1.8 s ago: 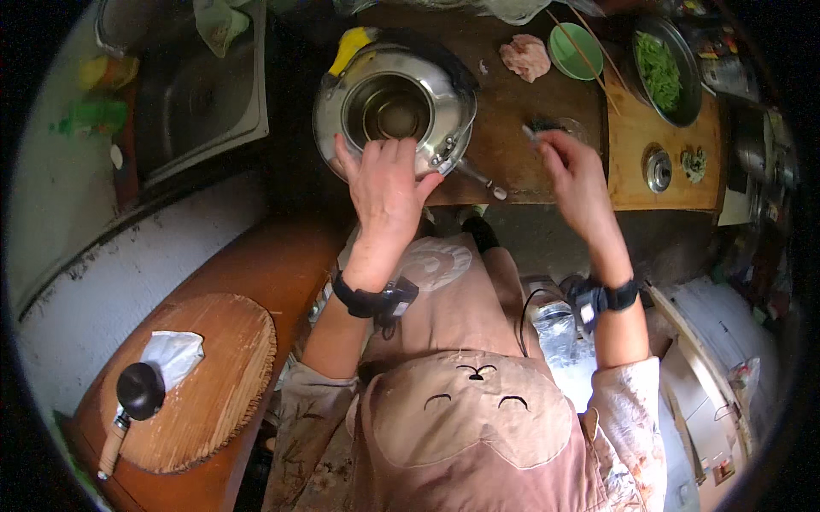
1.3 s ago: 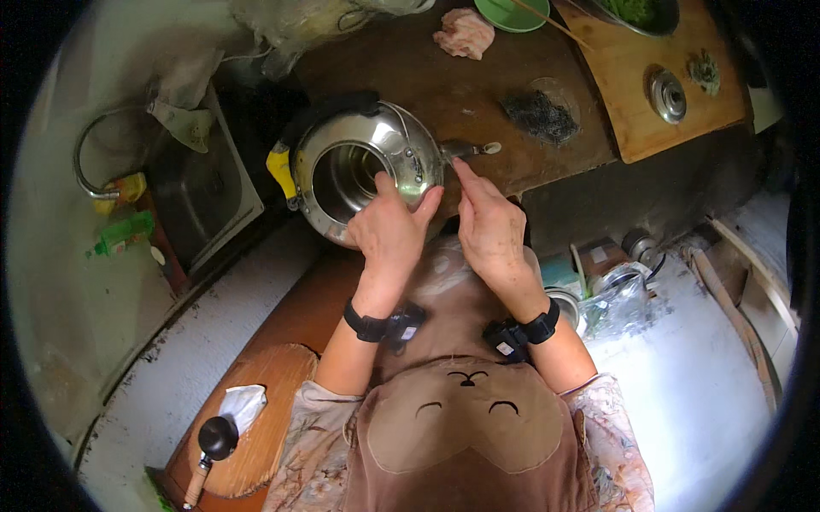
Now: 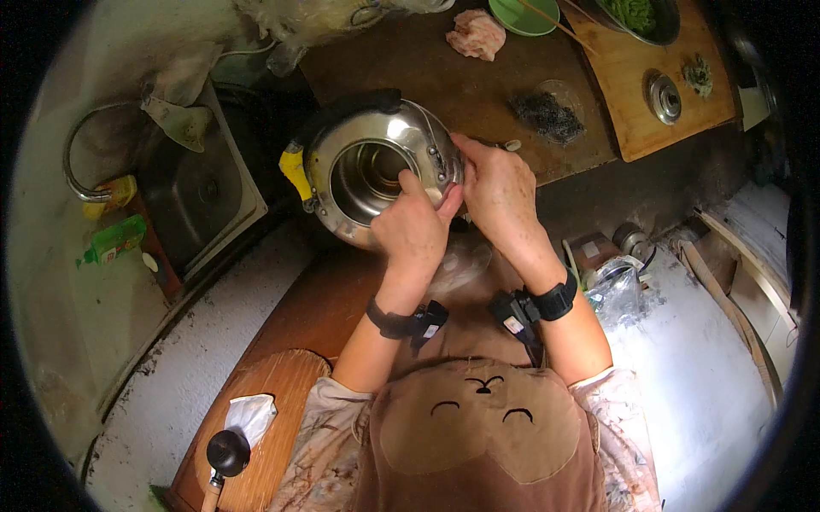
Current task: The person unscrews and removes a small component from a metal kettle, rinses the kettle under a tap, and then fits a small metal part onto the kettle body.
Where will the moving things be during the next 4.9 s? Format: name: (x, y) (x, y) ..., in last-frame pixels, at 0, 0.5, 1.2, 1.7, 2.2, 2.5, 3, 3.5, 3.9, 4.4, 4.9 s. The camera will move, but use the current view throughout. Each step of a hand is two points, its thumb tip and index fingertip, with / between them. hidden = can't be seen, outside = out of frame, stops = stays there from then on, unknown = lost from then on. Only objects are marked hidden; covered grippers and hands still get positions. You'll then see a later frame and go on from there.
small thin metal tool: hidden (461, 164) hidden hidden hidden hidden hidden hidden (483, 197) (444, 186) (440, 160)
left hand: (458, 190)/(409, 185) (457, 190)/(410, 184) (455, 190)/(408, 186) (453, 190)/(408, 187) (456, 189)/(410, 185) (456, 190)/(409, 183) (458, 197)/(410, 181) (456, 194)/(410, 177) (455, 199)/(412, 179) (454, 196)/(424, 182) (458, 192)/(429, 182)
right hand: (472, 160)/(460, 138) (479, 173)/(470, 156) (470, 171)/(463, 147) (472, 169)/(462, 150) (475, 178)/(470, 153) (477, 182)/(469, 161) (482, 191)/(473, 169) (481, 192)/(472, 174) (491, 209)/(485, 189) (461, 203)/(451, 179) (457, 187)/(445, 155)

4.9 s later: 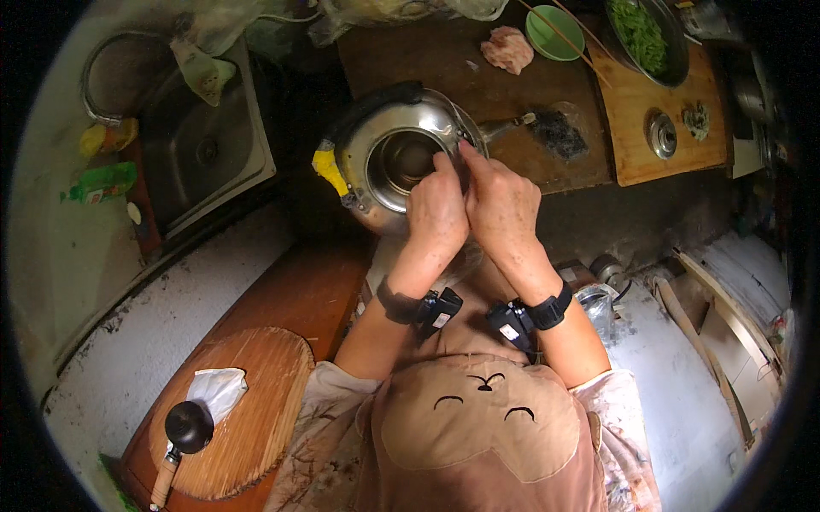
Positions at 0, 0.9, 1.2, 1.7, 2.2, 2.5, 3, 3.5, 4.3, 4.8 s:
small thin metal tool: (461, 148) (464, 168) (482, 173) hidden hidden hidden hidden hidden hidden hidden
left hand: (468, 185)/(442, 171) (467, 185)/(444, 170) (470, 186)/(441, 172) (467, 187)/(437, 175) (465, 193)/(433, 180) (464, 195)/(433, 181) (465, 193)/(434, 181) (468, 179)/(438, 174) (463, 187)/(432, 176) (478, 167)/(448, 154)
right hand: (472, 176)/(466, 145) (478, 179)/(468, 151) (492, 190)/(486, 164) (491, 170)/(484, 147) (482, 177)/(473, 147) (486, 175)/(471, 149) (489, 171)/(475, 148) (487, 188)/(475, 163) (497, 195)/(476, 165) (493, 165)/(477, 140)

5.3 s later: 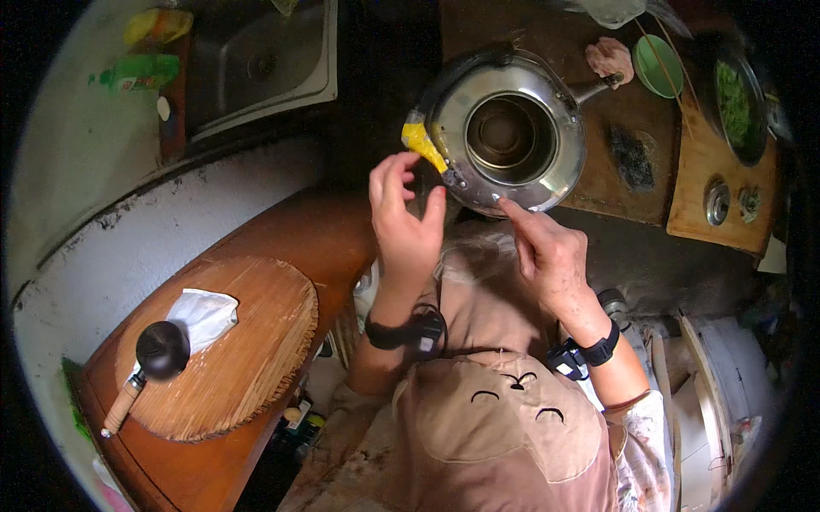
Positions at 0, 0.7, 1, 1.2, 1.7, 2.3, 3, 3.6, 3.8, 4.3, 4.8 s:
steel kettle with black and yellow handle: (505, 133) (506, 131) (507, 131) (504, 129) (499, 135) (480, 112) (234, 81) (244, 53) (250, 66) (265, 62) (268, 61)
small thin metal tool: (497, 200) (445, 179) (450, 187) (438, 179) (518, 175) (621, 128) (516, 83) (517, 90) stops
left hand: (435, 191)/(416, 155) (465, 195)/(435, 128) (468, 195)/(438, 129) (469, 197)/(439, 131) (460, 198)/(428, 127) (520, 163)/(502, 148) (259, 56)/(250, 76) (259, 39)/(260, 44) (268, 50)/(266, 58) (264, 50)/(267, 56) (254, 52)/(264, 56)
right hand: (523, 230)/(505, 199) (493, 201)/(469, 171) (502, 205)/(475, 170) (494, 194)/(464, 159) (551, 196)/(542, 167) (614, 138)/(607, 124) (526, 72)/(519, 56) outside outside (271, 9)/outside (274, 19)/outside

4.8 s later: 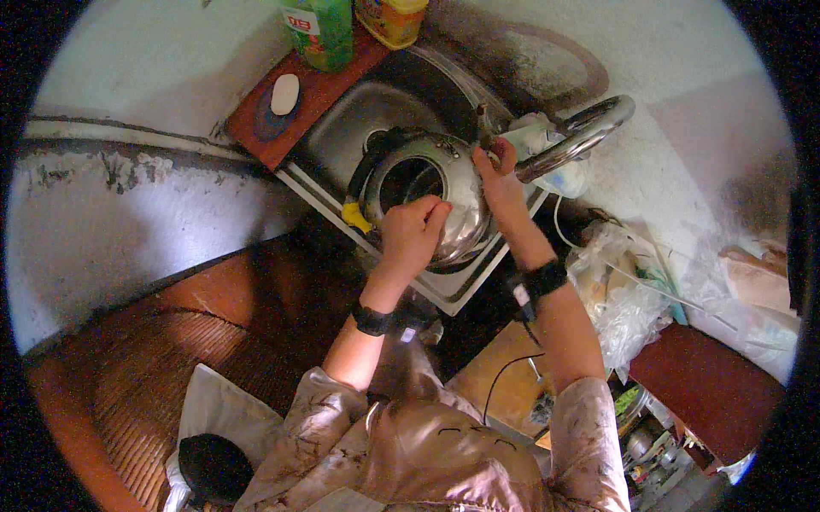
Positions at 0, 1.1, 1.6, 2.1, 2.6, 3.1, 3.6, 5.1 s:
steel kettle with black and yellow handle: (425, 196) (428, 168) (440, 181) (430, 183) (447, 197) (450, 213) (455, 222) (471, 206)
left hand: (445, 206)/(441, 209) (462, 184)/(435, 183) (465, 210)/(455, 180) (466, 243)/(449, 203) (463, 264)/(463, 217) (437, 268)/(456, 245) (419, 268)/(442, 258) (465, 277)/(474, 223)
right hand: (466, 163)/(482, 138) (499, 186)/(508, 182) (487, 243)/(494, 229) (489, 208)/(501, 176) (483, 226)/(514, 185) (495, 241)/(524, 210) (533, 204)/(529, 183) (533, 152)/(537, 130)

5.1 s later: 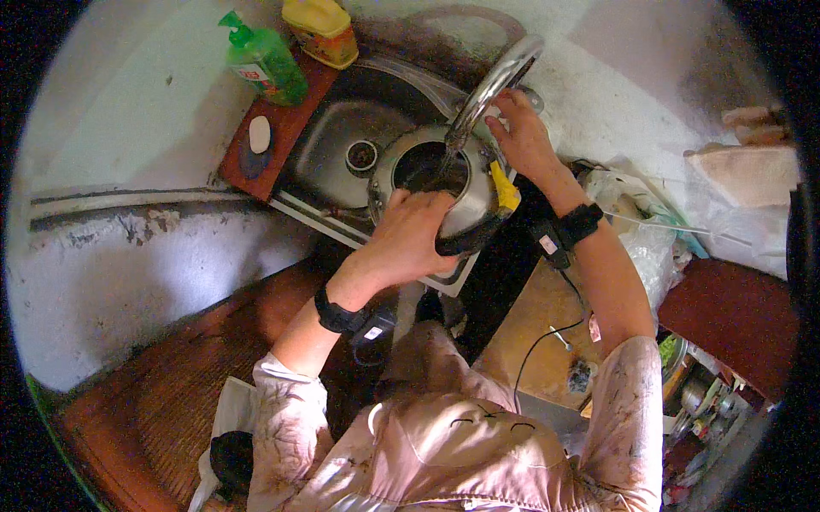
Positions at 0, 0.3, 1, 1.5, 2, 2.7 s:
steel kettle with black and yellow handle: (439, 187) (441, 196) (435, 185) (453, 171) (468, 217) (479, 233)
left hand: (449, 255)/(446, 201) (447, 257)/(448, 206) (430, 258)/(436, 204) (449, 240)/(459, 190) (461, 281)/(473, 231) (439, 280)/(432, 211)
right hand: (492, 121)/(490, 100) (491, 114)/(485, 91) (489, 121)/(485, 92) (497, 120)/(491, 101) (551, 205)/(543, 191) (527, 281)/(556, 233)

